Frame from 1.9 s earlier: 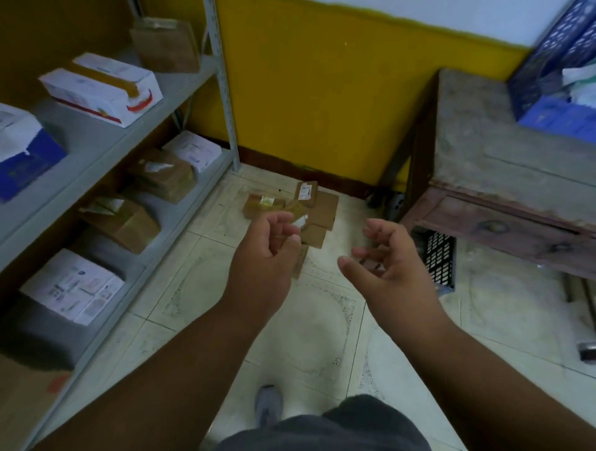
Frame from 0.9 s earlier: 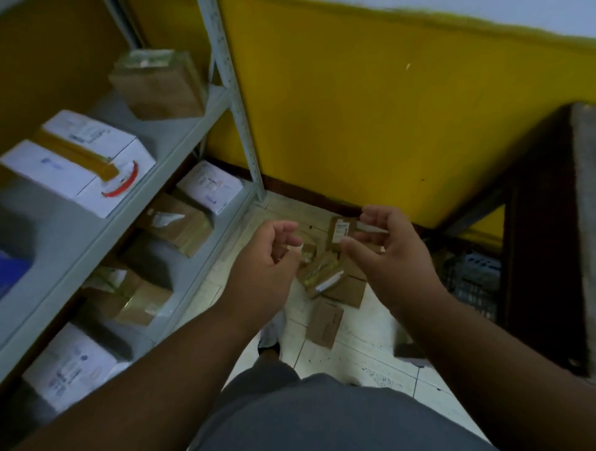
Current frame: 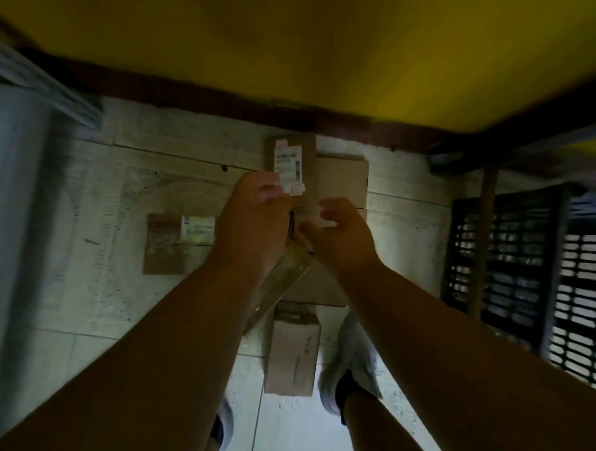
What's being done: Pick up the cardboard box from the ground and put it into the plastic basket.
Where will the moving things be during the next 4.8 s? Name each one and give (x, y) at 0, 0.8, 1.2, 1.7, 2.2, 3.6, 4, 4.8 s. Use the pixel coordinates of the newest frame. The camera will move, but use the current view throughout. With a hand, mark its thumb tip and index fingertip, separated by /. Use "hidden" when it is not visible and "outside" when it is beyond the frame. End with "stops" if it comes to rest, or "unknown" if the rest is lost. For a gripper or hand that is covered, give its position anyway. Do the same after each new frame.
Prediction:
left hand: (280, 193)/(280, 173) (264, 197)/(265, 194) (269, 196)/(267, 194) unknown
right hand: (298, 216)/(316, 200) (299, 195)/(303, 196) (285, 196)/(286, 200) unknown

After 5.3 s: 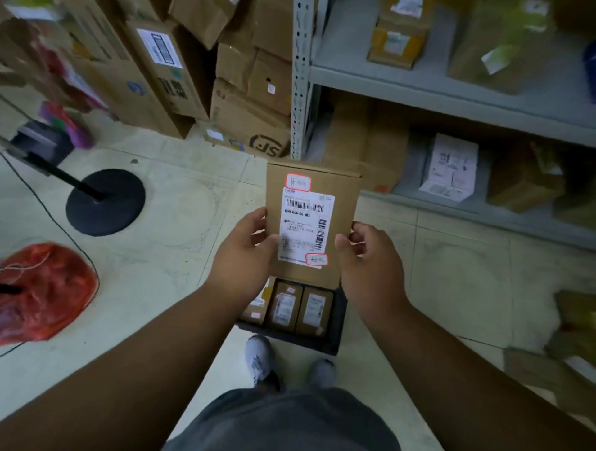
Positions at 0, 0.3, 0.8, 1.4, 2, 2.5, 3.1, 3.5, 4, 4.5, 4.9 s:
flat cardboard box with white label and two red-edged stickers: (310, 225) (304, 245) (295, 299) (285, 298) (282, 327) outside hidden hidden hidden hidden hidden
left hand: (274, 235)/(275, 206) (286, 255)/(289, 239) (288, 305)/(291, 297) (285, 310)/(285, 304) (305, 252)/(314, 247) (531, 424)/(592, 444) unknown
right hand: (342, 234)/(341, 229) (322, 254)/(318, 259) (304, 299)/(304, 305) (291, 301)/(293, 306) (340, 255)/(352, 242) outside unknown

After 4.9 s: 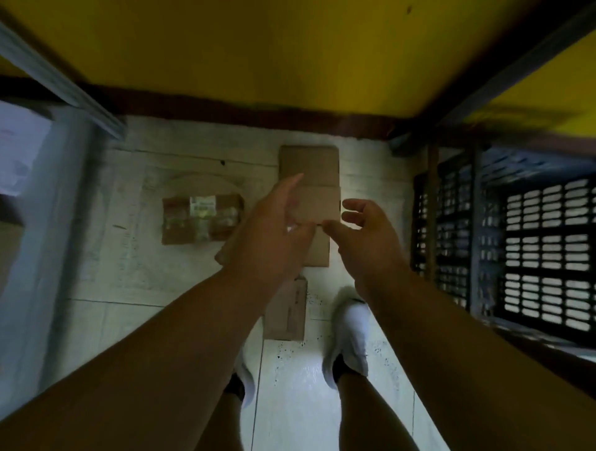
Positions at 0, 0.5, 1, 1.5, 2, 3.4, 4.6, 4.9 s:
flat cardboard box with white label: (317, 249) (317, 249) (307, 240) (303, 239) (317, 189) hidden hidden hidden
cardboard box wrapped in yellowish tape: (229, 251) (253, 235) (249, 235) (245, 239) (236, 249) stops
left hand: (313, 213)/(299, 169) (297, 257)/(299, 250) (291, 256)/(293, 236) (291, 263)/(286, 238) (301, 228)/(297, 204) unknown
right hand: (321, 217)/(340, 197) (317, 244)/(328, 242) (313, 230)/(320, 236) (305, 232)/(312, 234) (296, 162)/(323, 174) unknown

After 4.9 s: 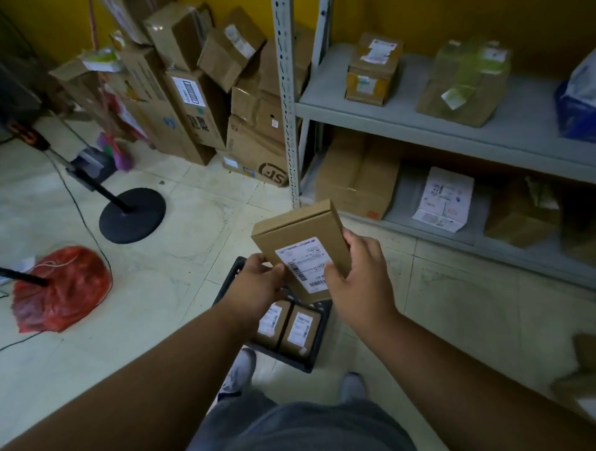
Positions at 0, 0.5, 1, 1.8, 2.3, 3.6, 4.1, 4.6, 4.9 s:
flat cardboard box with white label: (303, 253) (300, 278) (296, 325) (302, 323) (298, 321) outside hidden hidden hidden
left hand: (282, 265)/(281, 257) (273, 280)/(282, 273) (283, 322)/(285, 317) (290, 334)/(292, 324) (287, 322)/(293, 316) outside unknown
right hand: (329, 259)/(346, 222) (304, 284)/(326, 274) (289, 329)/(304, 322) (297, 327)/(306, 325) (296, 321)/(304, 316) outside unknown

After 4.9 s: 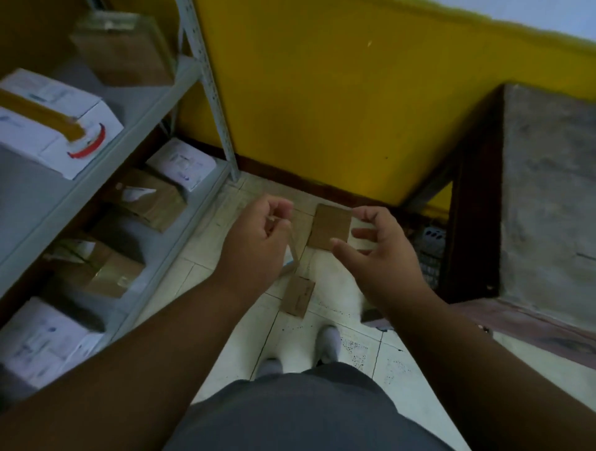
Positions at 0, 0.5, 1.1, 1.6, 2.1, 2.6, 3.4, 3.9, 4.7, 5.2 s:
flat cardboard box with white label and two red-edged stickers: (327, 237) (327, 237) (327, 237) (327, 237) (328, 237) (326, 204) (255, 13) outside hidden hidden
left hand: (284, 221)/(293, 209) (257, 197)/(263, 186) (282, 152)/(287, 146) (309, 200)/(313, 197) (317, 238)/(309, 235) (318, 210)/(309, 205) outside/(237, 8) (172, 73)/(150, 65) unknown
right hand: (331, 239)/(352, 209) (306, 182)/(317, 165) (319, 152)/(328, 143) (321, 208)/(327, 204) (332, 243)/(343, 247) (342, 194)/(342, 200) outside outside/(217, 3) unknown

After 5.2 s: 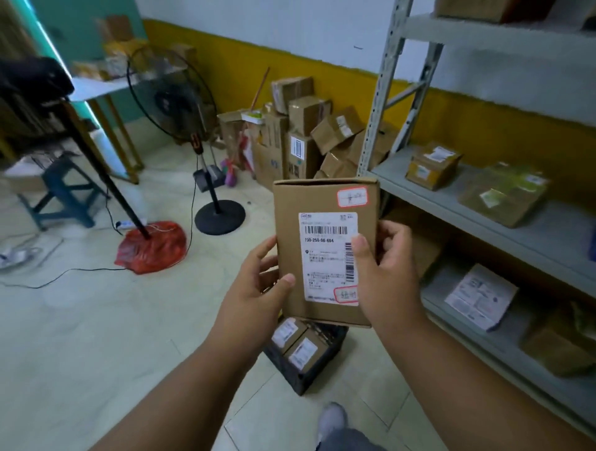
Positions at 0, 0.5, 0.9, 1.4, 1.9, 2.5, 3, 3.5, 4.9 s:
flat cardboard box with white label and two red-edged stickers: (326, 251) (344, 184) (372, 173) (314, 193) (304, 274) (289, 329) (288, 326) (287, 282) hidden
left hand: (288, 273)/(279, 234) (320, 194)/(311, 174) (349, 183)/(349, 161) (299, 195)/(309, 186) (291, 271)/(296, 272) (281, 331)/(281, 326) (284, 324)/(283, 325) (309, 263)/(314, 263) outside
right hand: (356, 235)/(371, 225) (363, 183)/(369, 179) (386, 188)/(394, 184) (318, 205)/(329, 207) (309, 283)/(311, 284) (290, 328)/(292, 332) (293, 328)/(291, 331) (317, 268)/(320, 267) outside

